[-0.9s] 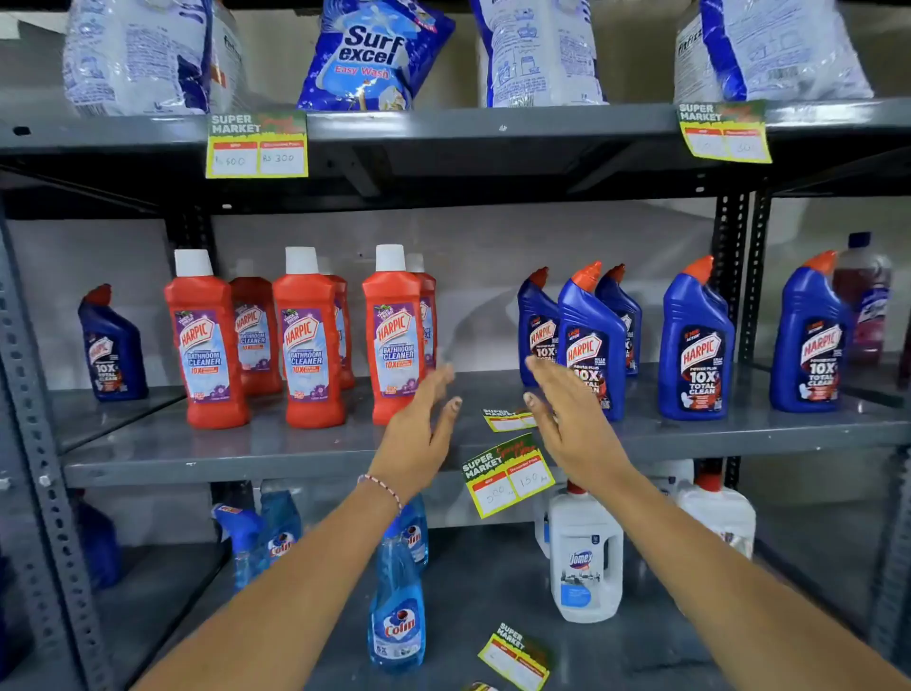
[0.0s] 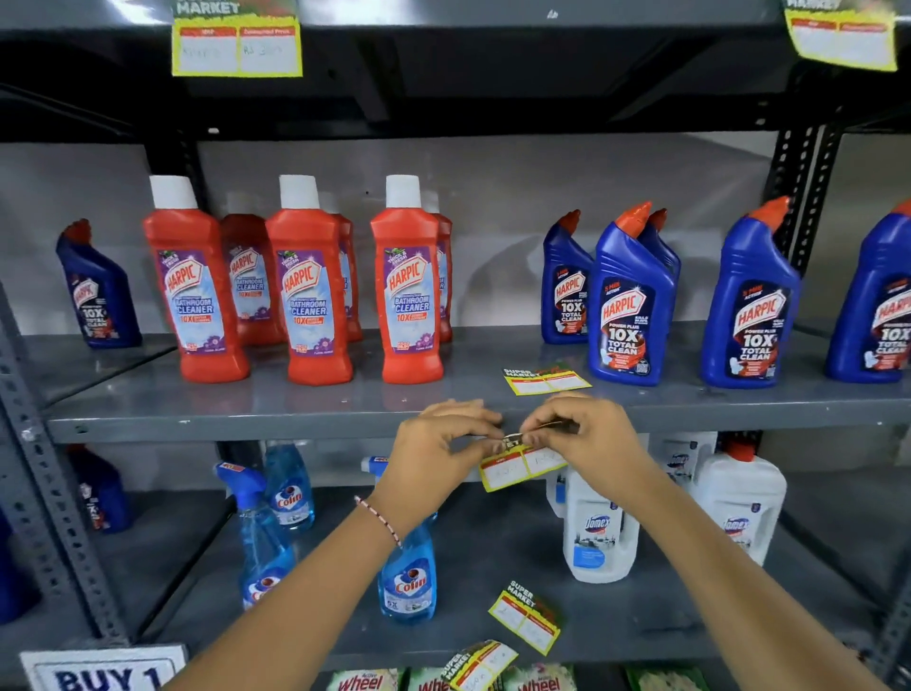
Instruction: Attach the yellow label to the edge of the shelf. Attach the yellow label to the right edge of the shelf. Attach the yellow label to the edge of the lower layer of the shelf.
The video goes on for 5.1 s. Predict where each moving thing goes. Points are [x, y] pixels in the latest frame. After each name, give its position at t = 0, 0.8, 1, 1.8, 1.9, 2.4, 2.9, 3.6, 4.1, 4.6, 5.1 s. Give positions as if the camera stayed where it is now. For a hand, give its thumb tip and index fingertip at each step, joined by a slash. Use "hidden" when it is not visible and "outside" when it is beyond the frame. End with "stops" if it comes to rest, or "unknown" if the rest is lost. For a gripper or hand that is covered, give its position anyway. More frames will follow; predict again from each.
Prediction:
yellow supermarket price label: [521, 462] [284, 451] [287, 450] [274, 456] stops
yellow supermarket price label: [547, 380] [547, 380] [547, 380] [528, 383] [541, 383] [666, 412] [754, 439] [745, 439] stops
yellow supermarket price label: [525, 617] [525, 617] [525, 617] [525, 617] [525, 617] [525, 617] [525, 617] [525, 617] [525, 613] [565, 646] [683, 680]
left hand: [494, 441]/[502, 430] [252, 424]/[242, 422] [251, 421]/[242, 420] [513, 374]/[495, 375] [524, 371]/[515, 371] [646, 383]/[636, 384] [756, 408]/[741, 422] [637, 496]/[621, 518] [507, 607]/[501, 582] [547, 620]/[548, 618] [667, 652]/[669, 665]
right hand: [527, 440]/[521, 435] [304, 426]/[298, 420] [304, 421]/[303, 418] [545, 382]/[550, 378] [543, 384]/[550, 370] [684, 398]/[689, 372] [787, 414]/[792, 409] [786, 469]/[798, 469] [537, 617]/[552, 604] [576, 628]/[576, 611] [700, 659]/[699, 648]

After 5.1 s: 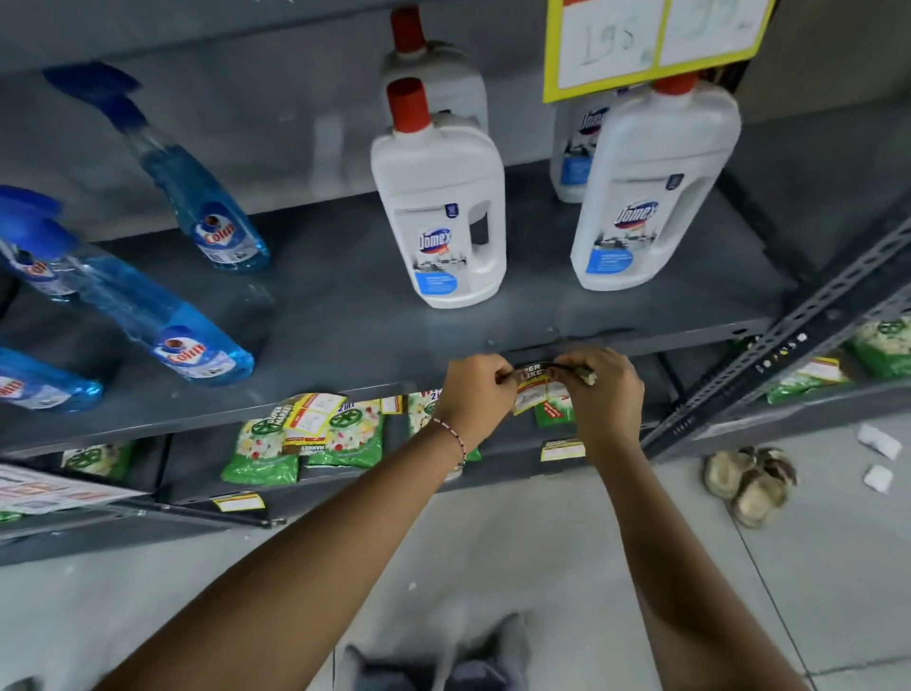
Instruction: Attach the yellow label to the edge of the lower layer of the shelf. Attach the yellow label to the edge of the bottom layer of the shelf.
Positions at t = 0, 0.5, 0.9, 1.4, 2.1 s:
yellow supermarket price label: [310, 416] [310, 416] [310, 416] [206, 468] [125, 463]
left hand: [514, 375]/[514, 386] [514, 360]/[493, 390] [365, 424]/[365, 433] [210, 458]/[202, 457] [110, 436]/[104, 448]
right hand: [554, 374]/[556, 364] [572, 357]/[604, 376] [376, 388]/[378, 374] [226, 441]/[226, 432] [155, 433]/[173, 437]

